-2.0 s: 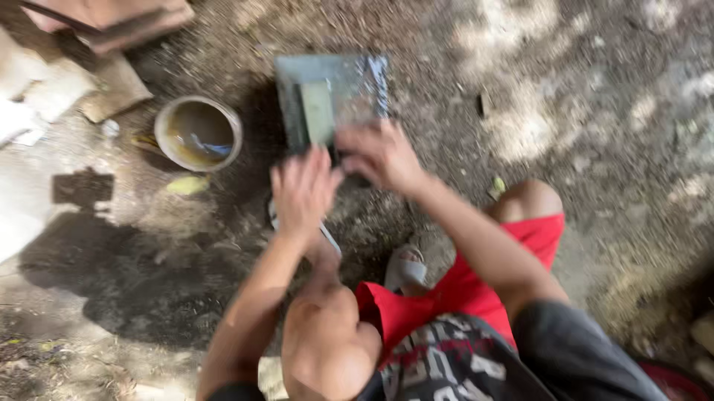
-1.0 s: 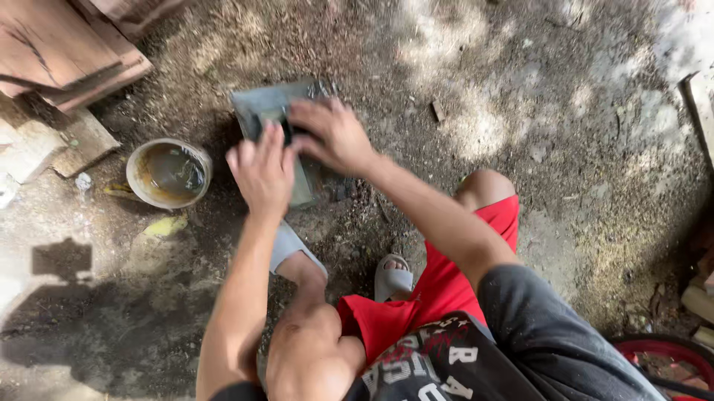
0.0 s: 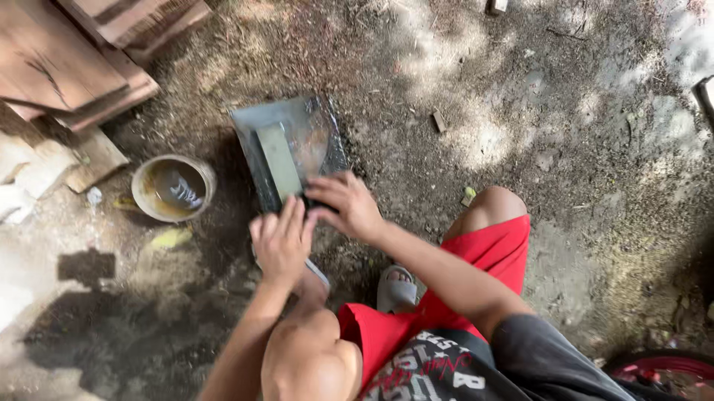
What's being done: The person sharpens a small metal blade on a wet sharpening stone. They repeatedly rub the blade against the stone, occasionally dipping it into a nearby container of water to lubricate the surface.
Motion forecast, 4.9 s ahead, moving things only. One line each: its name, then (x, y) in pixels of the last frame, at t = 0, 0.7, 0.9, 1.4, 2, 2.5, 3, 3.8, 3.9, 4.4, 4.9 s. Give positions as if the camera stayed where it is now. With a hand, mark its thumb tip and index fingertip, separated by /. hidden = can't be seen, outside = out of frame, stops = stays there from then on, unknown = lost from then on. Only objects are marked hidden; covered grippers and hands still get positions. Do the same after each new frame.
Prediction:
small dark metal blade: (308, 203) (293, 179) (291, 172) (279, 138) (300, 198) (298, 205) (285, 178) (280, 178) (267, 152) (276, 177) (297, 203)
left hand: (309, 202)/(295, 186) (299, 192)/(286, 175) (299, 189)/(285, 174) (291, 168)/(275, 147) (307, 203)/(289, 185) (304, 205)/(286, 187) (290, 198)/(276, 181) (281, 198)/(269, 179) (276, 180)/(261, 163) (283, 197)/(265, 179) (295, 212)/(280, 188)
right hand: (308, 202)/(304, 177) (299, 186)/(298, 160) (301, 184)/(296, 162) (296, 170)/(294, 146) (302, 199)/(299, 176) (303, 200)/(295, 179) (304, 191)/(291, 168) (294, 186)/(284, 163) (290, 175)/(281, 152) (294, 184)/(282, 163) (308, 191)/(293, 165)

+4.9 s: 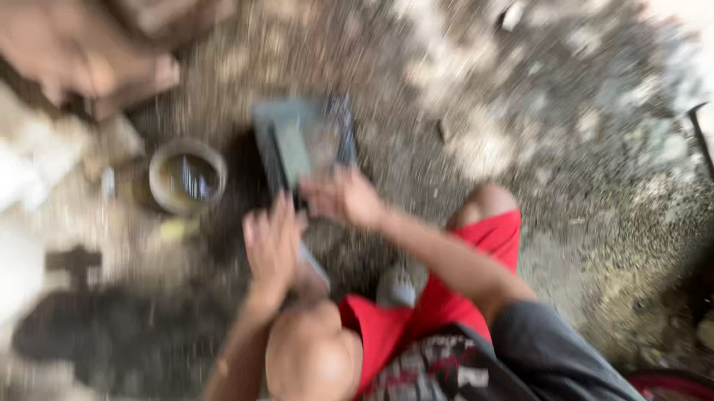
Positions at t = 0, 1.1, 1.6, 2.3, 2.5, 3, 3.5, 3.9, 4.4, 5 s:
small dark metal blade: (299, 203) (277, 136) (294, 167) (292, 135) (311, 194) (306, 196) (280, 145) (278, 156) (266, 143) (292, 213)
left hand: (296, 212)/(282, 187) (285, 170)/(273, 153) (298, 186)/(283, 167) (299, 160)/(283, 144) (313, 197)/(299, 178) (307, 196)/(296, 180) (286, 175)/(276, 159) (279, 178)/(270, 162) (271, 180)/(259, 161) (285, 208)/(270, 189)
right hand: (311, 191)/(297, 164) (296, 161)/(290, 140) (306, 175)/(299, 154) (307, 151)/(300, 133) (318, 197)/(313, 171) (307, 196)/(305, 172) (293, 168)/(290, 143) (297, 169)/(287, 150) (287, 165)/(279, 146) (296, 201)/(285, 181)

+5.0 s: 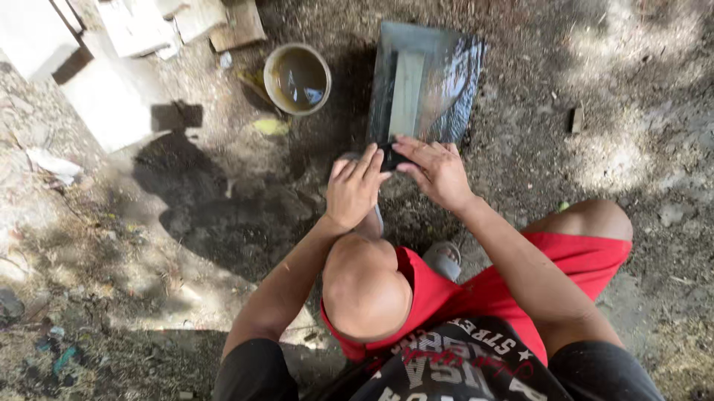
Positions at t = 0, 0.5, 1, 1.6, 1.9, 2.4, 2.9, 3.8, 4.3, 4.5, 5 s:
small dark metal blade: (389, 156) (401, 115) (412, 69) (411, 147) (415, 76) (420, 123) (416, 66) (405, 164) (403, 145) (407, 86) (401, 110)
left hand: (384, 149)/(378, 124) (391, 131)/(391, 110) (401, 104)/(398, 80) (403, 147)/(405, 120) (403, 106)/(396, 85) (415, 137)/(413, 113) (409, 82)/(408, 51) (408, 168)/(400, 144) (408, 132)/(404, 113) (400, 122)/(399, 99) (395, 132)/(395, 109)
right hand: (398, 146)/(396, 122) (412, 127)/(409, 102) (421, 108)/(427, 84) (416, 150)/(425, 123) (419, 100)/(426, 76) (424, 135)/(432, 115) (417, 81)/(420, 53) (406, 168)/(405, 142) (408, 141)/(408, 116) (406, 121)/(409, 96) (404, 127)/(399, 109)

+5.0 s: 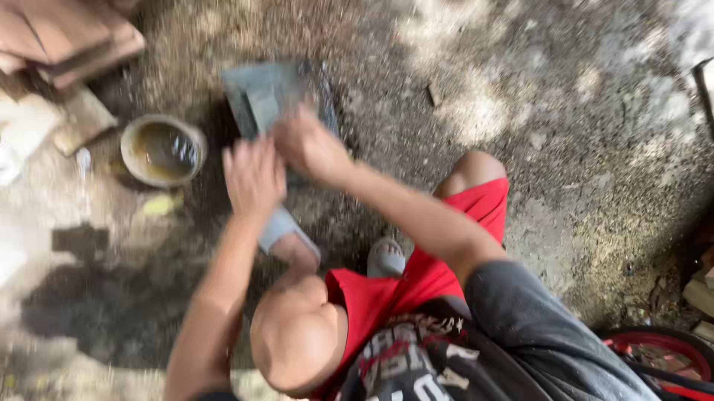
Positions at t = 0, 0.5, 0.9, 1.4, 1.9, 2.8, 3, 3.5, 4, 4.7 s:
small dark metal blade: (277, 143) (293, 185) (292, 181) (294, 175) (275, 138) (269, 113) (300, 183) (293, 165) (270, 124) (297, 182)
left hand: (280, 164)/(271, 143) (293, 178)/(283, 160) (293, 172)/(283, 155) (289, 174)/(279, 152) (277, 162)/(271, 142) (275, 143)/(267, 121) (294, 172)/(288, 150) (285, 173)/(285, 159) (274, 150)/(269, 128) (290, 176)/(285, 154)
right hand: (286, 156)/(274, 142) (294, 183)/(285, 158) (290, 178)/(283, 156) (290, 171)/(281, 148) (283, 152)/(275, 132) (278, 137)/(273, 114) (297, 170)/(290, 149) (292, 166)/(287, 147) (279, 142)/(272, 120) (294, 175)/(287, 150)

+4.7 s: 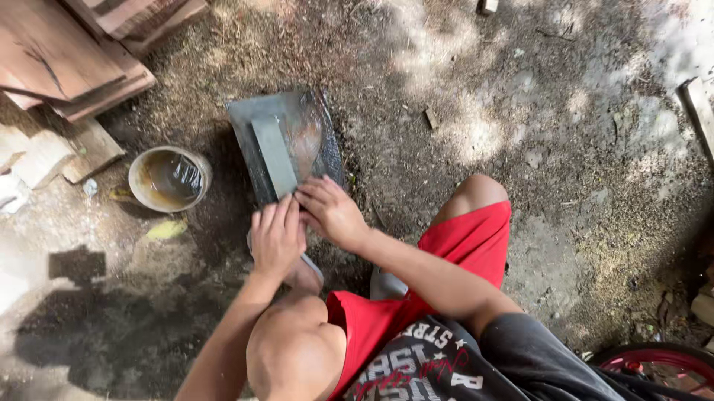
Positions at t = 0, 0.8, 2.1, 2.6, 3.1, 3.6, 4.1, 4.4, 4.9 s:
small dark metal blade: (299, 206) (298, 203) (298, 191) (276, 149) (262, 142) (282, 181) (303, 206) (276, 142) (291, 155)
left hand: (292, 201)/(287, 179) (288, 196)/(282, 175) (295, 203)/(289, 175) (277, 169)/(274, 165) (269, 178)/(267, 165) (282, 192)/(276, 175) (302, 205)/(295, 183) (272, 170)/(259, 147) (295, 177)/(284, 150)
right hand: (296, 200)/(290, 176) (291, 196)/(285, 172) (295, 190)/(288, 173) (285, 165)/(279, 149) (264, 166)/(262, 140) (277, 194)/(276, 167) (293, 194)/(289, 177) (284, 156)/(279, 118) (298, 171)/(294, 155)

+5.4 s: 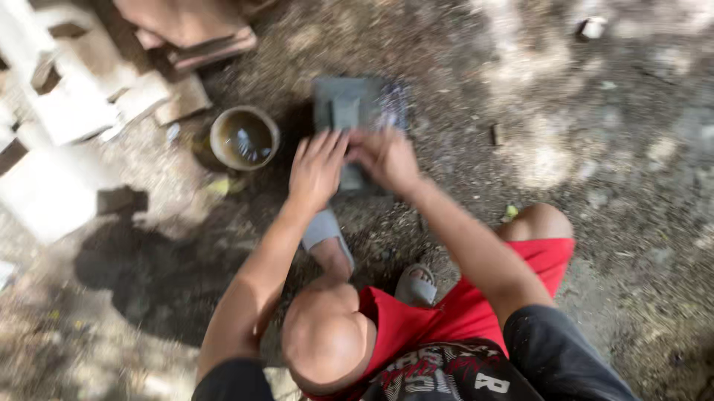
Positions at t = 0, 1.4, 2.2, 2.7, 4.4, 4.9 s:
small dark metal blade: (348, 147) (355, 187) (363, 184) (356, 142) hidden hidden
left hand: (339, 160)/(343, 135) (344, 179)/(346, 152) (358, 184)/(352, 161) (351, 147)/(342, 129) (342, 161)/(336, 150) (343, 168)/(340, 145)
right hand: (355, 153)/(352, 143) (356, 172)/(352, 148) (360, 181)/(359, 169) (362, 155)/(359, 140) unknown

